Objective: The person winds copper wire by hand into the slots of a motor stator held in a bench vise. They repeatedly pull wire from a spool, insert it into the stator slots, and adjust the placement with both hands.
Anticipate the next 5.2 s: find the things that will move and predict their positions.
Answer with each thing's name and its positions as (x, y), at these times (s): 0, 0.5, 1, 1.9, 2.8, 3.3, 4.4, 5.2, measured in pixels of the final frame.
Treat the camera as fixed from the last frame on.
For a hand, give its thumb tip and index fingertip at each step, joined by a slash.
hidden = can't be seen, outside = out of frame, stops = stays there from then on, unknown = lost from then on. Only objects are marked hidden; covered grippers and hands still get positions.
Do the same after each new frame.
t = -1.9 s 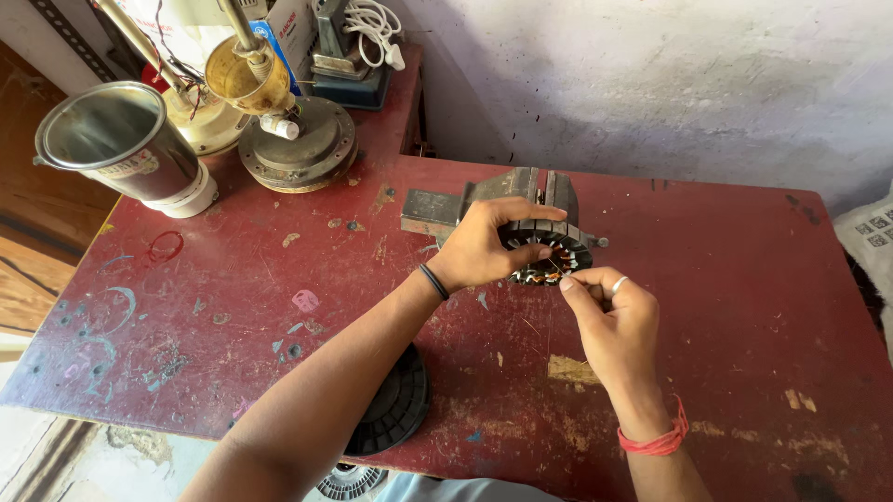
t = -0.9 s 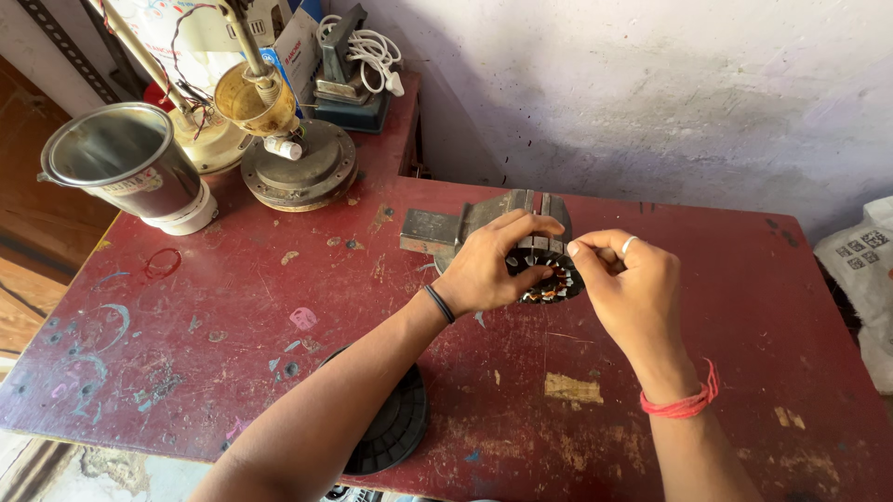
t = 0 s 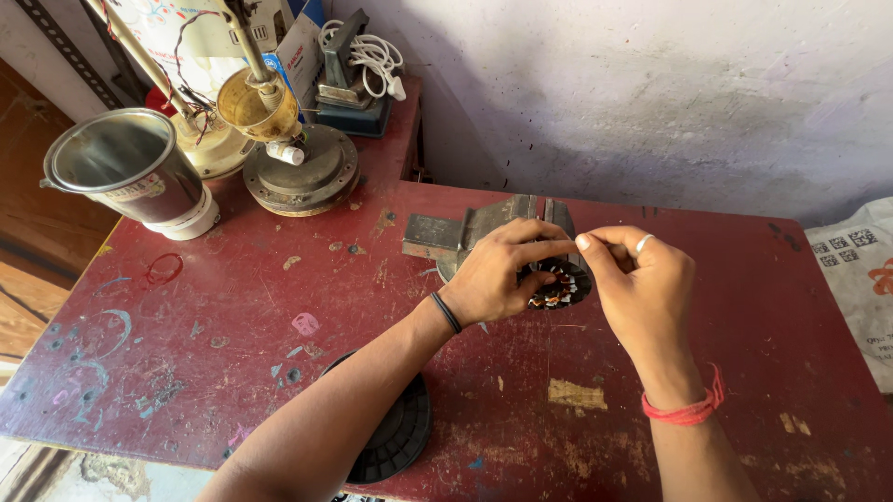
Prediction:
thin copper wire strand: (578, 245) (610, 257) (548, 290) (534, 292) (533, 331) (531, 341) (541, 276) (527, 283)
left hand: (548, 282)/(577, 244) (528, 287)/(571, 227) (503, 259)/(549, 228) (502, 250)/(526, 231) (519, 266)/(537, 249) (550, 277)/(540, 251) (526, 264)/(549, 241) (520, 266)/(551, 241)
right hand: (585, 238)/(589, 235) (619, 282)/(597, 278) (552, 312)/(535, 311) (530, 314)/(520, 337) (529, 361)/(526, 394) (521, 375)/(523, 412) (547, 276)/(574, 230) (529, 285)/(543, 279)

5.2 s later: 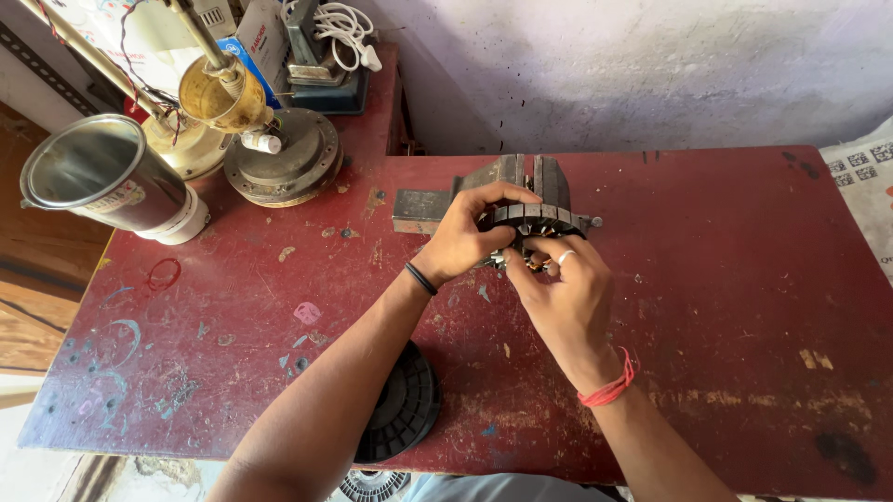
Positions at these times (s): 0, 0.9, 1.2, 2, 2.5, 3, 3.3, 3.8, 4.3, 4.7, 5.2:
thin copper wire strand: (513, 252) (521, 288) (512, 249) (565, 279) (542, 241) (535, 228) (530, 222) (519, 218) (522, 222) (516, 224) (521, 235)
left hand: (506, 235)/(535, 205) (521, 243)/(537, 210) (501, 235)/(532, 207) (554, 293)/(507, 296) (533, 228)/(535, 209) (531, 212)/(509, 206) (532, 209)/(512, 205) (506, 210)/(504, 202) (518, 221)/(510, 206) (520, 226)/(511, 209) (522, 240)/(512, 222)
right hand: (516, 254)/(530, 246) (521, 330)/(523, 312) (525, 268)/(514, 248) (547, 259)/(546, 257) (552, 251)/(551, 240) (551, 243)/(558, 221) (541, 246)/(544, 209) (544, 244)/(542, 198) (536, 242)/(538, 196) (539, 242)/(537, 203) (537, 241)/(530, 221)

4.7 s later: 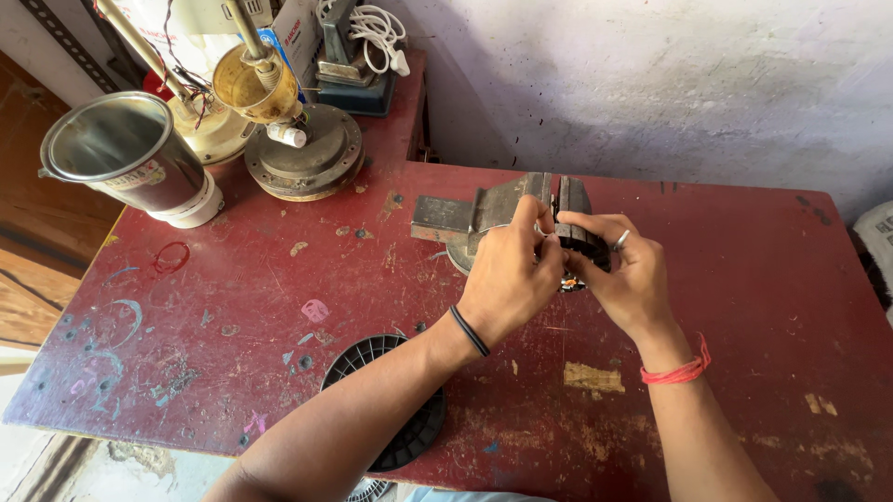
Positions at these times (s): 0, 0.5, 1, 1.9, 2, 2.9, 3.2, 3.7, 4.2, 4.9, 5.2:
thin copper wire strand: (546, 237) (550, 249) (545, 259) (548, 300) (552, 312) (538, 317) (544, 284) (524, 309) (539, 286) (529, 260) (536, 292)
left hand: (549, 240)/(543, 222) (550, 254)/(542, 235) (521, 285)/(525, 283) (521, 349)/(497, 363) (533, 369)/(515, 375) (559, 256)/(555, 220) (540, 263)/(561, 226) (549, 261)/(559, 221) (553, 256)/(562, 208) (530, 235)/(555, 204) (528, 230)/(519, 228)
right hand: (564, 257)/(566, 219) (561, 257)/(555, 236) (559, 261)/(553, 234) (560, 268)/(580, 218) (564, 269)/(583, 227) (553, 381)/(528, 368) (557, 294)/(560, 280) (518, 337)/(517, 343) (531, 299)/(541, 290) (538, 266)/(545, 264) (541, 305)/(541, 309)

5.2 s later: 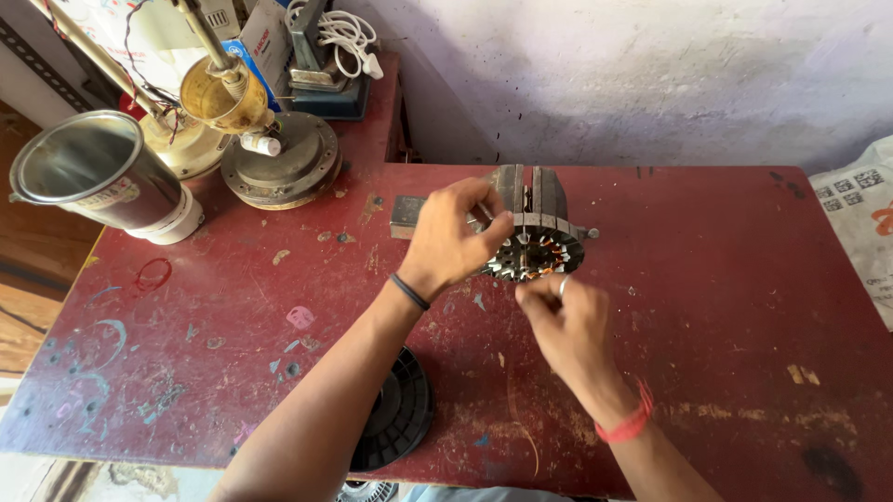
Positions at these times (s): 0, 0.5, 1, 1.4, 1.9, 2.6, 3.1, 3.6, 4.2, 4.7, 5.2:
thin copper wire strand: (520, 282) (520, 338) (533, 279) (550, 246) (548, 227) (535, 233) (533, 246) (531, 262) (520, 378) (546, 302) (543, 273)
left hand: (504, 220)/(496, 219) (536, 295)/(517, 314) (550, 349)/(538, 360) (547, 235)/(546, 259) (549, 220)/(542, 245) (538, 234)/(526, 257) (534, 254)/(520, 271) (528, 269)/(513, 285) (529, 325)/(520, 342) (565, 417)/(546, 426) (566, 418)/(555, 429)
right hand: (526, 294)/(526, 299) (520, 419)/(519, 417) (549, 281)/(533, 260) (565, 255)/(564, 242) (558, 234)/(558, 206) (545, 245)/(534, 214) (545, 248)/(538, 225) (540, 257)/(539, 229) (539, 251)/(540, 230) (536, 269)/(537, 250) (545, 280)/(549, 274)

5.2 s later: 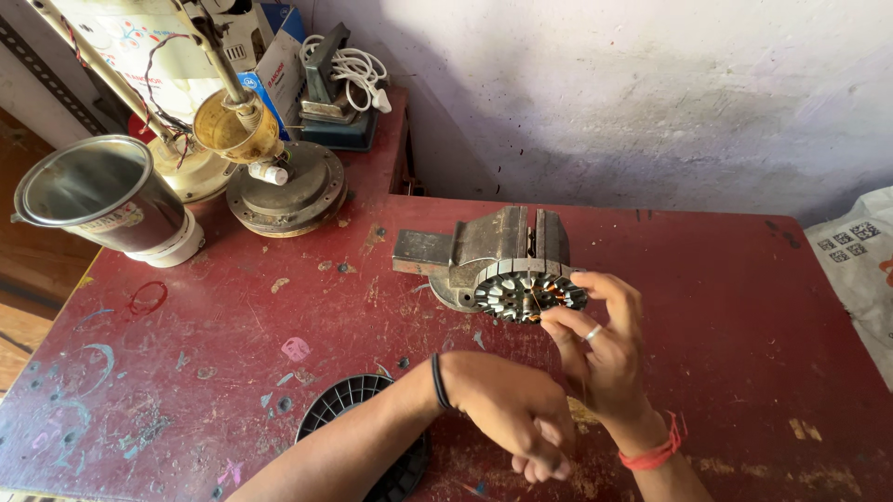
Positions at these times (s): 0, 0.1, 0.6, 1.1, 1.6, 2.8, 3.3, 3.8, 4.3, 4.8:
thin copper wire strand: (543, 315) (553, 325) (542, 308) (507, 317) (492, 336) (517, 348) (518, 358) (523, 347) (530, 336) hidden
left hand: (564, 468)/(553, 479) (554, 421)/(558, 450) (561, 292)/(547, 320) (536, 256)/(525, 290) (523, 247)/(528, 279) (524, 325)/(524, 348) (526, 344)/(520, 361) (522, 362)/(517, 370) (516, 387)/(505, 396) (511, 329)/(473, 309)
right hand: (545, 322)/(549, 316) (561, 332)/(563, 324) (567, 282)/(570, 271) (556, 277)/(566, 250) (550, 290)/(550, 249) (536, 300)/(529, 267) (537, 311)/(543, 268) (538, 294)/(540, 267) (541, 289)/(542, 272) (588, 321)/(601, 296)

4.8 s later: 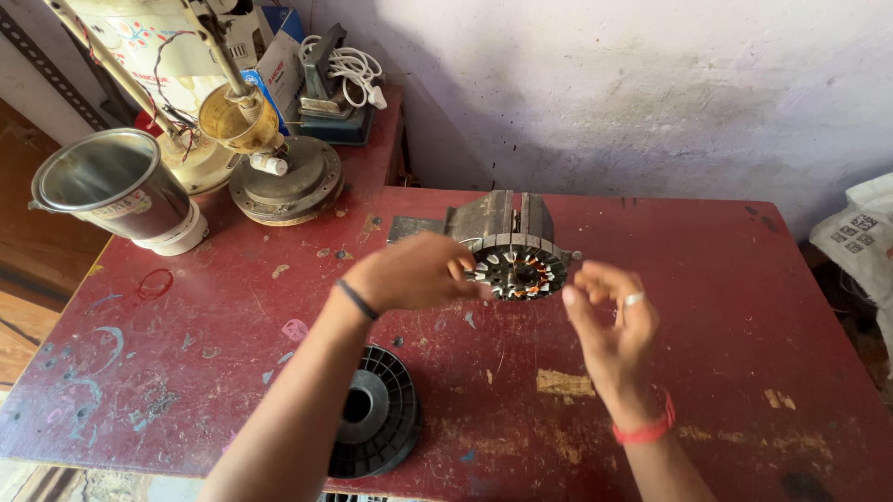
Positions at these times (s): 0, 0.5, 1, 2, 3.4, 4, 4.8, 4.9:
black spool of copper wire: (363, 413) (363, 413) (415, 408) (391, 411) (315, 340) (314, 343) (293, 360) (317, 368)
left hand: (494, 302)/(461, 288) (394, 490)/(377, 346) (379, 465)/(406, 315) (248, 410)/(351, 312) (233, 346)/(289, 256) (271, 360)/(280, 267) (322, 372)/(260, 288) (349, 388)/(294, 300)
right hand: (567, 296)/(579, 273) (494, 430)/(498, 417) (454, 422)/(448, 356) (452, 410)/(490, 279) (556, 316)/(555, 340) (671, 316)/(685, 374) (640, 350)/(649, 379) (636, 346)/(639, 362)

